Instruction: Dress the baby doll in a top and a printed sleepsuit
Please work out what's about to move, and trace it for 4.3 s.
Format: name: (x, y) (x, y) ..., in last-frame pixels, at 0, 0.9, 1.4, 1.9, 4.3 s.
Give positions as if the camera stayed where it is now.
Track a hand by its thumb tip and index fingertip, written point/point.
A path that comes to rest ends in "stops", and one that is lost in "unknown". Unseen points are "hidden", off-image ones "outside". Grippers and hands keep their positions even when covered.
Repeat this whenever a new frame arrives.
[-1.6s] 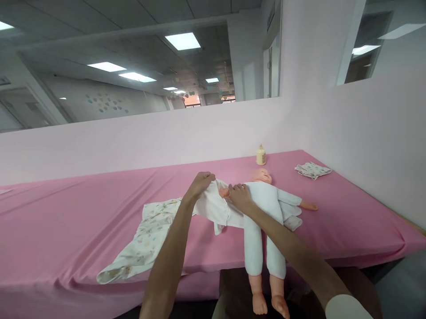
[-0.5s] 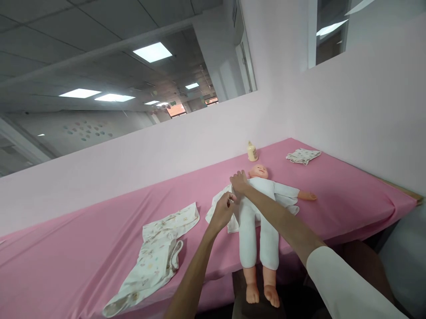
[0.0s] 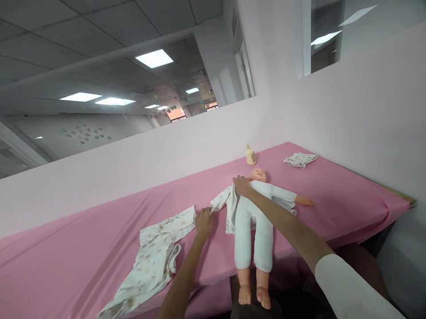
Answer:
white printed baby top: (230, 202) (234, 215) (237, 195) (270, 206) (273, 204)
left hand: (210, 214)/(212, 211) (242, 184)/(244, 177) (279, 198)/(282, 186) (271, 190)/(266, 185) (280, 193)/(277, 193)
right hand: (237, 185)/(235, 183) (250, 198)/(249, 196) (294, 209)/(291, 206) (329, 179)/(325, 180) (279, 184)/(275, 180)

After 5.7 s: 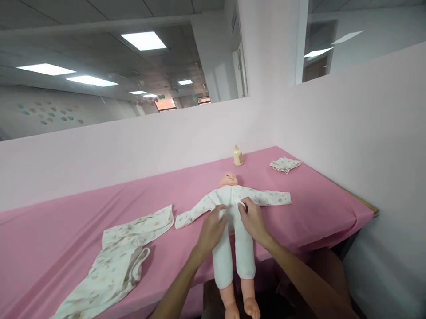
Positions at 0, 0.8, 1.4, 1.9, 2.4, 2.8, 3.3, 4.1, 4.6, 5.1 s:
white printed baby top: (232, 197) (228, 210) (227, 208) (228, 210) stops
left hand: (222, 219)/(226, 213) (215, 190)/(216, 193) (216, 189)/(219, 185) (220, 191)/(223, 190) (221, 191)/(224, 191) (222, 191)/(225, 190) (222, 191)/(225, 191) (222, 188)/(225, 189) (223, 191)/(222, 188) (221, 192)/(221, 189)
right hand: (240, 209)/(240, 213) (231, 188)/(228, 190) (226, 190)/(229, 190) (232, 185)/(231, 189) (228, 186)/(230, 190) (228, 189)/(228, 192) (227, 194)/(228, 195) (226, 196)/(224, 200) (226, 194)/(222, 193) (227, 194)/(223, 189)

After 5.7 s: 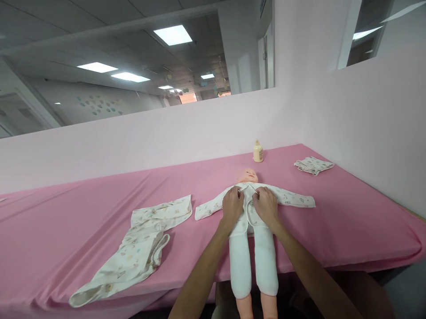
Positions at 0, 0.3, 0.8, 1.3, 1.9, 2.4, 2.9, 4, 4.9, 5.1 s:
left hand: (240, 193)/(243, 193) (242, 192)/(243, 197) (244, 195)/(246, 200) (244, 196)/(247, 201) (244, 195)/(246, 201) (245, 191)/(242, 199) (242, 209)/(247, 210) (248, 209)/(251, 215) stops
right hand: (258, 195)/(254, 195) (257, 192)/(253, 192) (253, 194)/(249, 193) (253, 195)/(247, 193) (255, 203)/(243, 198) (252, 204)/(244, 193) (259, 210)/(257, 210) (256, 213)/(252, 213) (255, 222)/(244, 216) (256, 223)/(244, 213)

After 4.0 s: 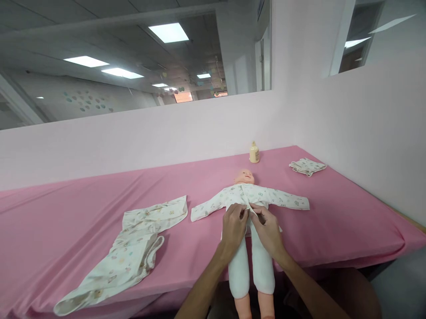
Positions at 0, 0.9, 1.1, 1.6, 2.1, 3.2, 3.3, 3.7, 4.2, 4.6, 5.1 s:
left hand: (245, 210)/(248, 216) (246, 209)/(251, 212) (245, 209)/(250, 214) (245, 206)/(246, 216) (243, 210)/(244, 203) (226, 229)/(228, 233) (224, 227)/(225, 234) (217, 201)/(219, 203) (223, 197)/(223, 197) (221, 221)/(224, 225) (219, 215)/(223, 208)
right hand: (253, 213)/(249, 213) (252, 222)/(241, 216) (252, 223)/(241, 214) (251, 224)/(247, 206) (254, 225)/(244, 208) (272, 226)/(268, 229) (275, 225)/(270, 232) (272, 224)/(270, 232) (269, 194)/(267, 196) (268, 214)/(272, 223) (270, 210)/(267, 210)

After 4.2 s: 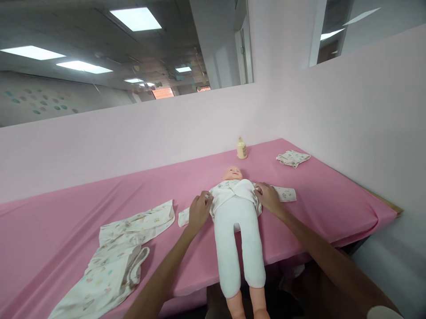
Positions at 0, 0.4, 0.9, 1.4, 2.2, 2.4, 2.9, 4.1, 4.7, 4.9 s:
green-printed baby pants: (293, 159) (293, 159) (293, 159) (293, 159) (293, 159) (293, 159) (290, 156) outside hidden hidden
left hand: (210, 198)/(211, 198) (211, 222)/(214, 226) (208, 217)/(212, 209) (208, 206)/(212, 187) (207, 206)/(213, 192) (214, 214)/(215, 193) (224, 216)/(216, 194) (228, 176)/(230, 186) (265, 222)/(257, 187) (245, 206)/(251, 199)
right hand: (257, 190)/(256, 192) (257, 210)/(262, 218) (259, 206)/(257, 206) (252, 203)/(250, 178) (255, 194)/(256, 182) (268, 183)/(270, 174) (292, 166)/(290, 164) (263, 164)/(266, 159) (260, 187)/(270, 197) (251, 219)/(263, 217)

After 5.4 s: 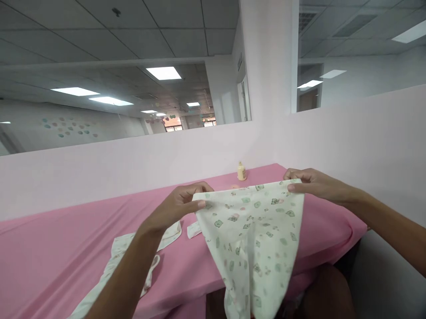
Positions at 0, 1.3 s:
green-printed baby pants: (253, 239) (288, 275)
left hand: (207, 201)/(206, 207) (245, 200)/(251, 202)
right hand: (287, 189)/(293, 193) (261, 210)/(269, 215)

